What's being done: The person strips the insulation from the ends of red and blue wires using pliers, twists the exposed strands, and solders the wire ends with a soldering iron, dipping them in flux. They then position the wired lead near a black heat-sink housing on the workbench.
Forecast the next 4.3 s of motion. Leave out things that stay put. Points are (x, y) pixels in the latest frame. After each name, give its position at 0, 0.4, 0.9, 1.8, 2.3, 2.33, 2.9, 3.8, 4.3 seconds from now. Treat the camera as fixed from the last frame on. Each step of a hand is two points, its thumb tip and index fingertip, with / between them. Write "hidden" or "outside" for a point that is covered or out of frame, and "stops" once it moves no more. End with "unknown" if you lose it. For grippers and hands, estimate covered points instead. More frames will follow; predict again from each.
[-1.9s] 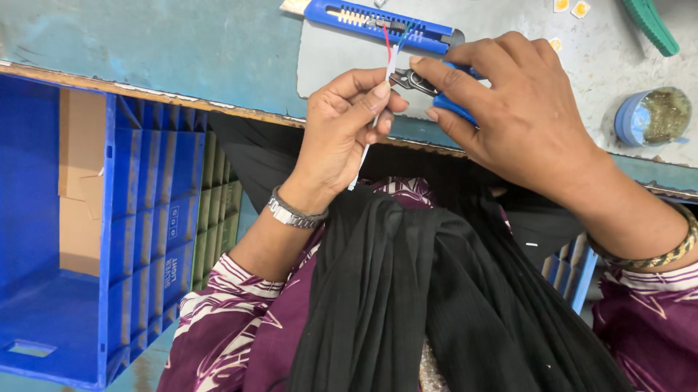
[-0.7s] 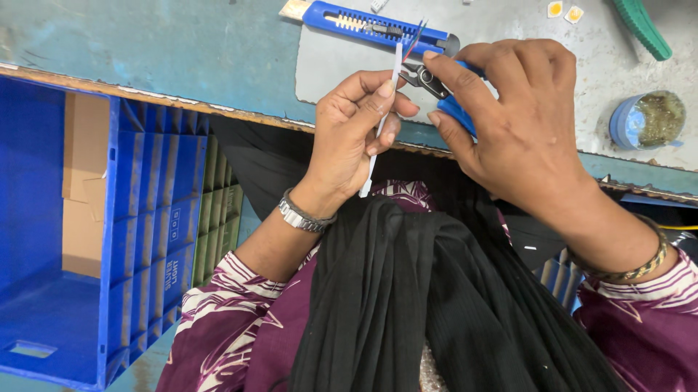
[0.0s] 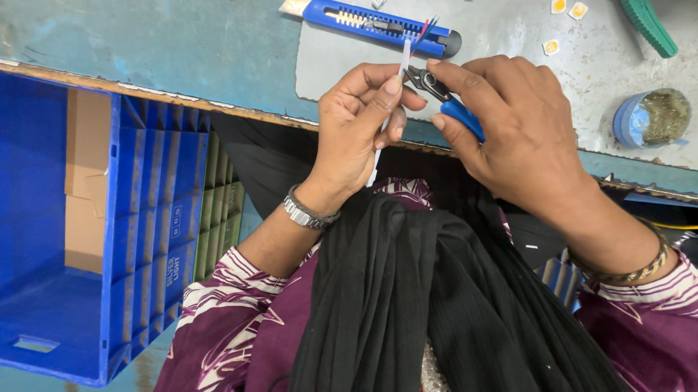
white lead with red and blue wires: (398, 76) (402, 76) (381, 80) (407, 95) (412, 99) (413, 99) (418, 101) (425, 103) (429, 116)
blue-handled cutting pliers: (445, 96) (450, 115) (448, 87) (453, 70) (461, 73) (460, 74) (468, 74) (469, 82) (522, 44)
left hand: (390, 81)/(404, 76) (383, 80)/(391, 72) (374, 90)/(389, 89) (402, 101)/(414, 103) (410, 106)/(419, 107) (410, 106)/(419, 107) (411, 110)/(420, 112) (419, 109)/(426, 113) (421, 122)/(429, 123)
right hand: (438, 122)/(437, 69) (442, 138)/(438, 97) (475, 107)/(441, 69) (493, 77)/(442, 68) (507, 71)/(446, 71) (507, 72)/(445, 71) (516, 83)/(462, 78) (485, 94)/(441, 87) (519, 71)/(481, 32)

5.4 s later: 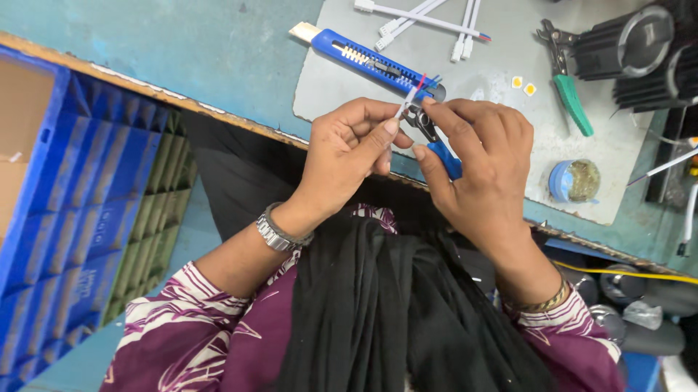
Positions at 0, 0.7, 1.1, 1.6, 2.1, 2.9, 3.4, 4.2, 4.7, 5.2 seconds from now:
white lead with red and blue wires: (399, 113) (397, 116) (401, 128) (404, 128) (410, 131) (318, 90) (340, 96) (349, 91) (349, 108) (350, 109)
blue-handled cutting pliers: (433, 134) (447, 140) (449, 141) (449, 142) (449, 149) (368, 115) (384, 105) (392, 109) (391, 104) (391, 102)
left hand: (391, 123)/(404, 112) (388, 127)/(397, 116) (397, 134)/(404, 121) (398, 136)/(406, 125) (403, 137)/(411, 127) (311, 94)/(330, 89) (331, 100)/(346, 93) (340, 97)/(355, 90) (341, 92)/(352, 98) (342, 96)/(349, 98)
right hand: (420, 148)/(431, 105) (425, 149)/(451, 113) (425, 155)/(441, 111) (429, 154)/(441, 114) (429, 157)/(443, 119) (367, 133)/(370, 93) (379, 118)/(377, 79) (388, 126)/(385, 82) (390, 119)/(387, 78) (382, 106)/(381, 66)

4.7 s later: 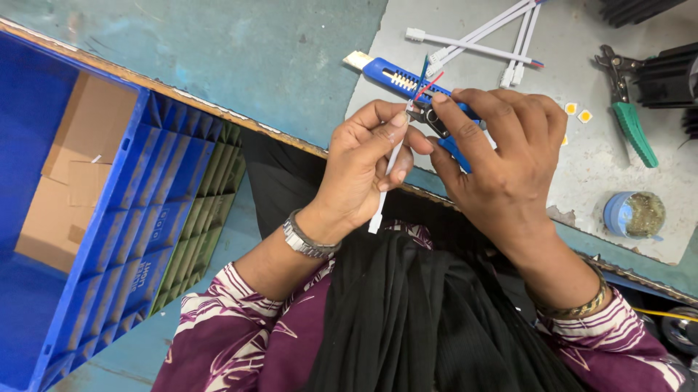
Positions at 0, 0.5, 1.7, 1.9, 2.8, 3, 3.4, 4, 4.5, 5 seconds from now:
white lead with red and blue wires: (401, 131) (402, 132) (413, 116) (412, 117) (412, 116) (409, 114) (416, 115) (432, 123) (426, 117) (338, 80)
blue-handled cutting pliers: (444, 128) (444, 128) (453, 133) (451, 137) (451, 136) (451, 132) (457, 137) (470, 142) (467, 135) (384, 88)
left hand: (395, 116)/(404, 121) (395, 119)/(401, 121) (406, 125)/(408, 120) (406, 126)/(408, 119) (405, 123)/(409, 117) (398, 119)/(412, 111) (411, 122)/(419, 115) (425, 135)/(433, 122) (419, 126)/(427, 114) (337, 89)/(343, 75)
right hand: (441, 142)/(443, 105) (434, 130)/(438, 94) (444, 147)/(448, 110) (443, 151)/(446, 113) (446, 148)/(449, 108) (443, 146)/(447, 108) (448, 146)/(455, 112) (458, 146)/(465, 116) (451, 143)/(458, 106) (385, 83)/(362, 71)

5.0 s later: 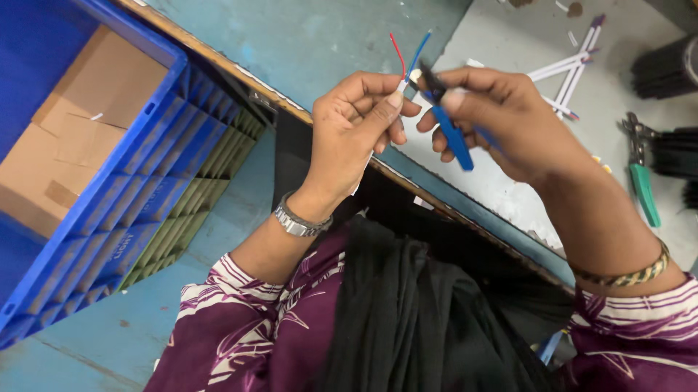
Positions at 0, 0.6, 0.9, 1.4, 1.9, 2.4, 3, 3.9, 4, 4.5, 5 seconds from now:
white lead with red and blue wires: (399, 90) (401, 98) (424, 111) (434, 124) (439, 126) (435, 118) (446, 124) (434, 114) (434, 115) (440, 122) (443, 127)
blue-handled cutting pliers: (442, 107) (457, 123) (470, 137) (488, 144) (484, 144) (490, 143) (491, 144) (477, 151) (477, 150) (486, 146) (485, 151)
left hand: (397, 99)/(404, 87) (394, 105)/(411, 93) (415, 116)/(424, 109) (429, 133)/(436, 124) (432, 137)/(440, 127) (428, 125)/(436, 114) (438, 129)/(448, 123) (430, 122)/(439, 107) (428, 125)/(435, 111) (438, 132)/(438, 121) (441, 135)/(442, 124)
right hand: (447, 103)/(423, 87) (441, 134)/(454, 99) (449, 145)/(464, 110) (465, 148)/(479, 117) (467, 154)/(481, 127) (465, 150)/(486, 124) (473, 149)/(488, 122) (494, 146)/(468, 107) (481, 152)/(462, 123) (466, 150)/(485, 125) (465, 157)/(482, 129)

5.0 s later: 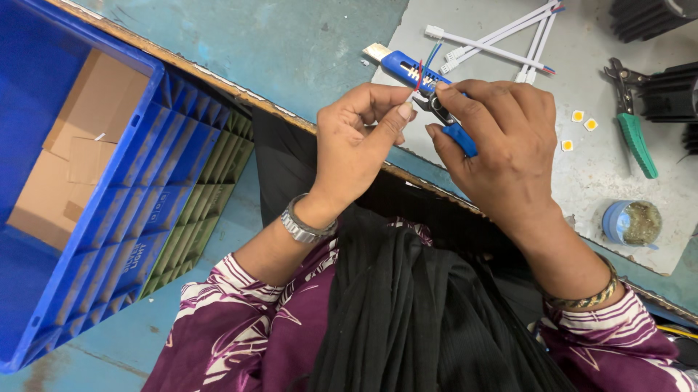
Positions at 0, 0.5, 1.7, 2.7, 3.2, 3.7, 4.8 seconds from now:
white lead with red and blue wires: (410, 100) (417, 104) (426, 102) (382, 89) (374, 100) (444, 144) (482, 178)
blue-handled cutting pliers: (449, 119) (456, 117) (462, 119) (411, 77) (395, 15) (417, 42) hidden
left hand: (408, 109)/(410, 97) (411, 110)/(418, 101) (422, 111)/(424, 100) (375, 100)/(384, 84) (372, 109)/(380, 94) (442, 149)/(445, 139) (488, 180)/(490, 174)
right hand: (438, 129)/(448, 96) (438, 124)/(455, 95) (453, 128)/(461, 98) (411, 87)/(389, 48) (379, 27)/(394, 12) (451, 154)/(449, 118) (503, 192)/(509, 164)

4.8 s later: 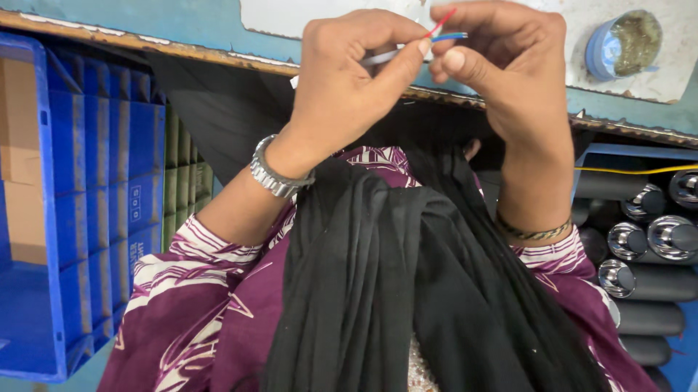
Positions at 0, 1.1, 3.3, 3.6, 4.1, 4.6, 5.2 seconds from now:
white lead with red and blue wires: (414, 46) (407, 60) (358, 74) (373, 89) (374, 94) (379, 99) (381, 99)
blue-handled cutting pliers: hidden hidden outside (488, 102) (435, 126) (477, 110) (477, 111)
left hand: (421, 45)/(423, 36) (437, 51)/(431, 56) (380, 64)/(378, 65) (404, 80)/(400, 84) (412, 81)/(407, 80) (416, 86)/(412, 86) (421, 88)/(414, 85)
right hand: (443, 53)/(443, 14) (444, 49)/(449, 35) outside (509, 121)/(467, 90) (445, 138)/(417, 114) (446, 136)/(458, 95) (452, 138)/(453, 96)

